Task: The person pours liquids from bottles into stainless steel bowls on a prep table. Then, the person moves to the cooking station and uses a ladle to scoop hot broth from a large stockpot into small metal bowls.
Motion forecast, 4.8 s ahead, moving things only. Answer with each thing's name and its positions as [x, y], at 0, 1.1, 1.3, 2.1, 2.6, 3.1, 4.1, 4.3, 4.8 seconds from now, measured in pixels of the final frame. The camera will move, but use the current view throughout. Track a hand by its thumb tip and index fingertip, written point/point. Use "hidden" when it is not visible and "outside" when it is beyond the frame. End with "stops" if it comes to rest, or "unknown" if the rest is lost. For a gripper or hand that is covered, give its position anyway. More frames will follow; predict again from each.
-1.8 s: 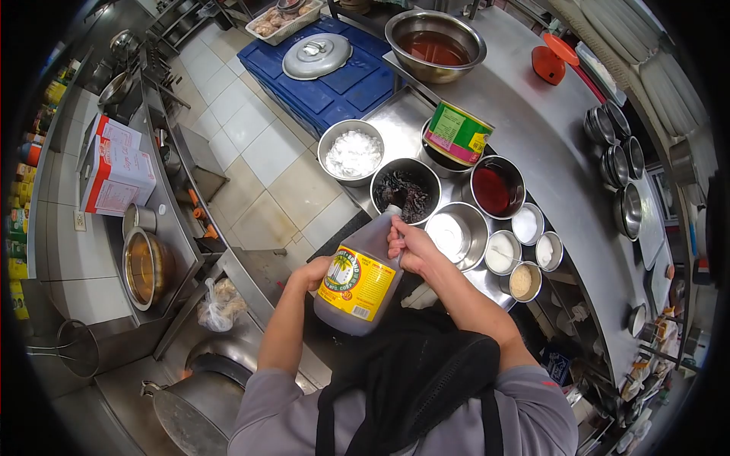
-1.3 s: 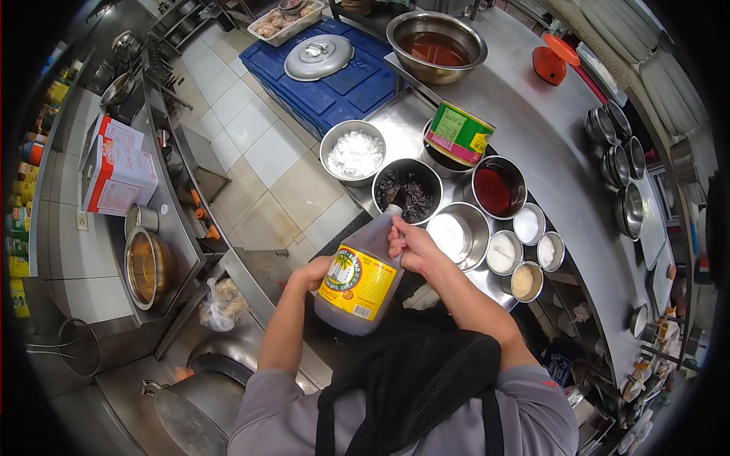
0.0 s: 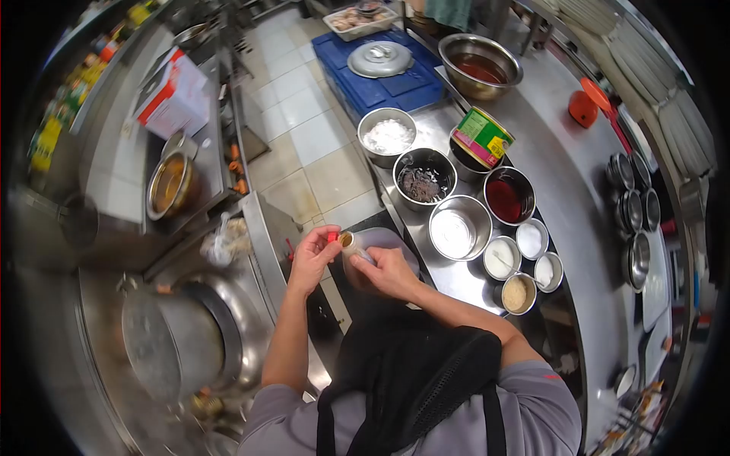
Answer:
large plastic jug with yellow label: [379, 258] [463, 446] outside [510, 440] [516, 428] [524, 409] [530, 402] [530, 399] [525, 380]
red bottle cap: [333, 237] [439, 454] outside outside [501, 439] [512, 416] [521, 410] [523, 408] [524, 379]
left hand: [338, 242]/[337, 229] [449, 455]/[437, 450] outside outside/[496, 451] [503, 442]/[504, 434] [516, 418]/[511, 411] [525, 416]/[523, 401] [525, 412]/[526, 400] [523, 384]/[526, 374]
right hand: [355, 258]/[370, 268] [448, 453]/[455, 443] outside [498, 452]/[503, 443] [506, 438]/[508, 432] [514, 419]/[516, 414] [519, 412]/[523, 408] [519, 408]/[522, 405] [520, 383]/[523, 384]

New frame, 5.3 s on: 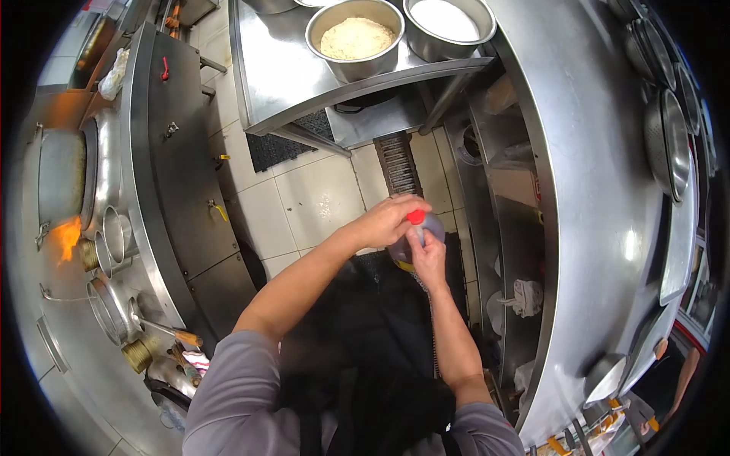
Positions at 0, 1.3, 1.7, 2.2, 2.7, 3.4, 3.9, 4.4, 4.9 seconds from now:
large plastic jug with yellow label: [415, 242] [458, 189] [466, 174] hidden hidden hidden hidden hidden hidden
long steel ladle with wooden handle: [163, 327] [163, 327] [163, 327] [163, 327] [163, 327] [163, 327] [163, 327] [154, 329] [86, 296]
left hand: [416, 228]/[427, 202] [227, 175]/[220, 162] [214, 124]/[209, 115] [182, 61]/[167, 60] [181, 59]/[163, 58] [227, 205]/[225, 200] [212, 367]/[211, 363] [231, 422]/[231, 417] [245, 430]/[246, 424]
right hand: [410, 233]/[414, 239] [485, 189]/[483, 186] [478, 186]/[485, 182] [443, 221]/[450, 218] [394, 253]/[396, 253] [410, 235]/[415, 231] [363, 257]/[370, 241] [181, 364]/[158, 355] [95, 350]/[87, 330]

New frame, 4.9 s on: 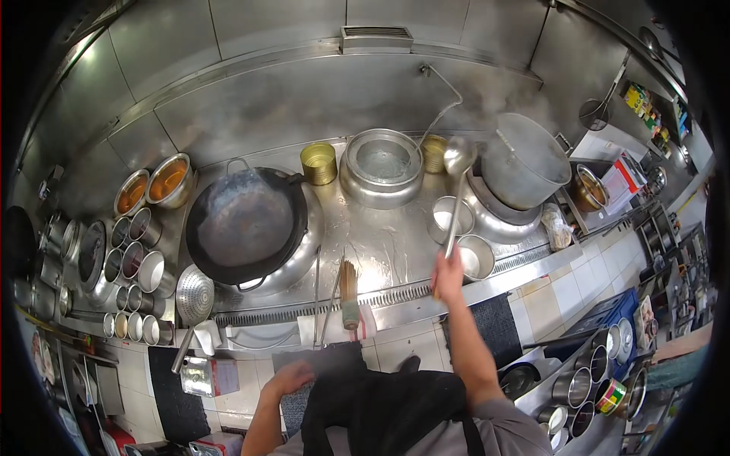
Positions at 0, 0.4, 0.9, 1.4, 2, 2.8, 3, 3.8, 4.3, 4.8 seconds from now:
long steel ladle with wooden handle: [454, 217] [453, 148] [552, 186] [568, 180] [581, 186] [570, 210] [548, 229] [494, 251] [552, 199] [561, 181]
steel swivel faucet spout: [451, 105] [412, 94] [413, 84] stops
left hand: [312, 376]/[310, 369] [343, 360]/[337, 353] [409, 350]/[403, 342] [427, 348]/[421, 341] [393, 378]/[388, 371] [409, 380]/[404, 374] [404, 384]/[400, 377] [386, 392]/[381, 387] [390, 383]/[383, 378] [391, 385]/[386, 380]
right hand: [439, 255]/[451, 241] [468, 188]/[473, 172] [558, 214]/[565, 204] [590, 183]/[593, 189] [610, 193]/[612, 195] [605, 225]/[604, 232] [581, 241]/[579, 249] [511, 287]/[514, 270] [555, 242]/[563, 229] [585, 186]/[589, 191]

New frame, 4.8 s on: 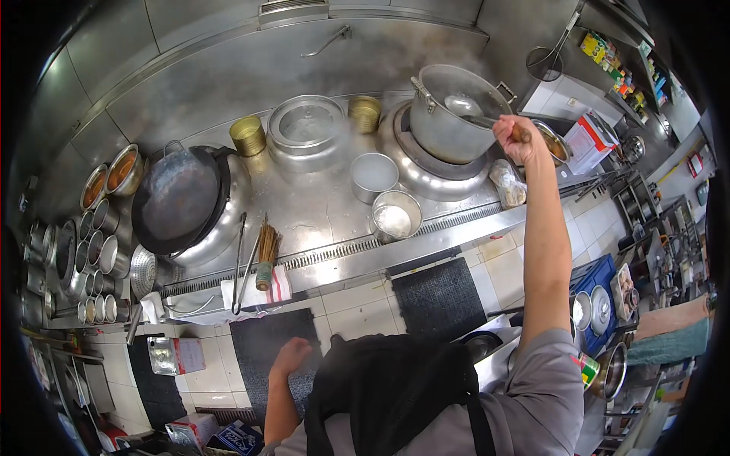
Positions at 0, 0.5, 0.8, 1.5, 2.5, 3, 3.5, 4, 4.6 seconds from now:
long steel ladle with wooden handle: [485, 121] [478, 106] [469, 93] [416, 152] [448, 140] [482, 123] [487, 106] [459, 90] [422, 169]
left hand: [308, 349]/[304, 343] [308, 349]/[305, 345] [306, 350]/[302, 345] [296, 360]/[293, 356] [304, 352]/[300, 350] [311, 357]/[309, 357] [307, 356]/[305, 355] [303, 362]/[301, 361] [301, 371]/[299, 370]
right hand: [501, 116]/[507, 122] [507, 94]/[515, 100] [498, 81]/[509, 87] [441, 151]/[445, 160] [454, 204]/[464, 180] [488, 129]/[491, 134] [511, 97]/[516, 103] [492, 85]/[492, 92] [439, 175]/[443, 183]

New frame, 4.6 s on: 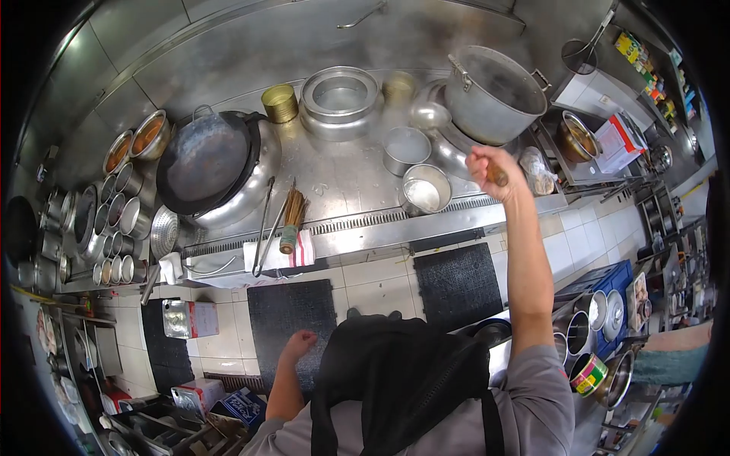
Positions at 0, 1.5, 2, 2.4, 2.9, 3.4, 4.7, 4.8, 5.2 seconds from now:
long steel ladle with wooden handle: [459, 138] [519, 100] [520, 80] [499, 59] [453, 121] [442, 166] [444, 165] [450, 165] [462, 165]
left hand: [316, 339]/[314, 338] [325, 336]/[326, 339] [321, 335]/[322, 337] [318, 336]/[320, 339] [312, 351]/[313, 352] [311, 355]/[313, 357] [364, 354]/[365, 355] [364, 353]/[365, 355] [354, 339]/[355, 340]
right hand: [475, 146]/[479, 154] [531, 97]/[535, 101] [546, 75]/[552, 79] [532, 54]/[535, 60] [481, 117]/[481, 126] [450, 186]/[451, 180] [462, 170]/[467, 174] [464, 169]/[466, 173] [476, 184]/[471, 175]

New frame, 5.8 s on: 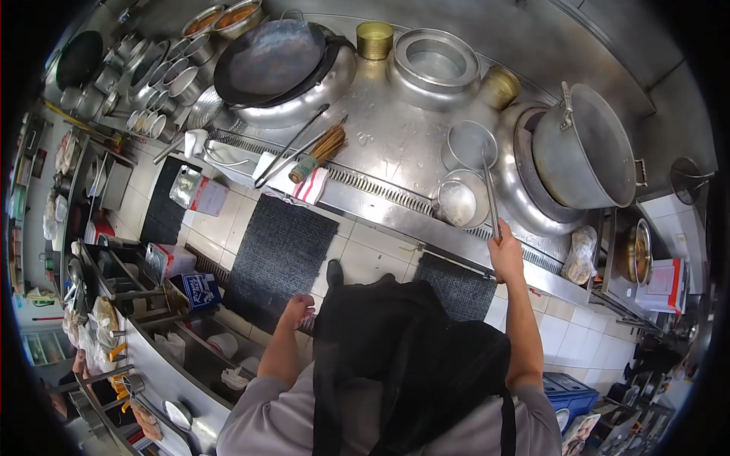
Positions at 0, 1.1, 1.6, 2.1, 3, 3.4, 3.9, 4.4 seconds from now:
long steel ladle with wooden handle: [492, 203] [509, 204] [498, 202] [495, 193] [510, 204] [496, 197] stops
right hand: [494, 241]/[502, 220] [509, 232]/[512, 218] [502, 246]/[510, 225] [500, 214]/[500, 206] [506, 236]/[513, 220] [496, 244]/[505, 222] [498, 216]/[499, 207] [509, 217]/[508, 208]

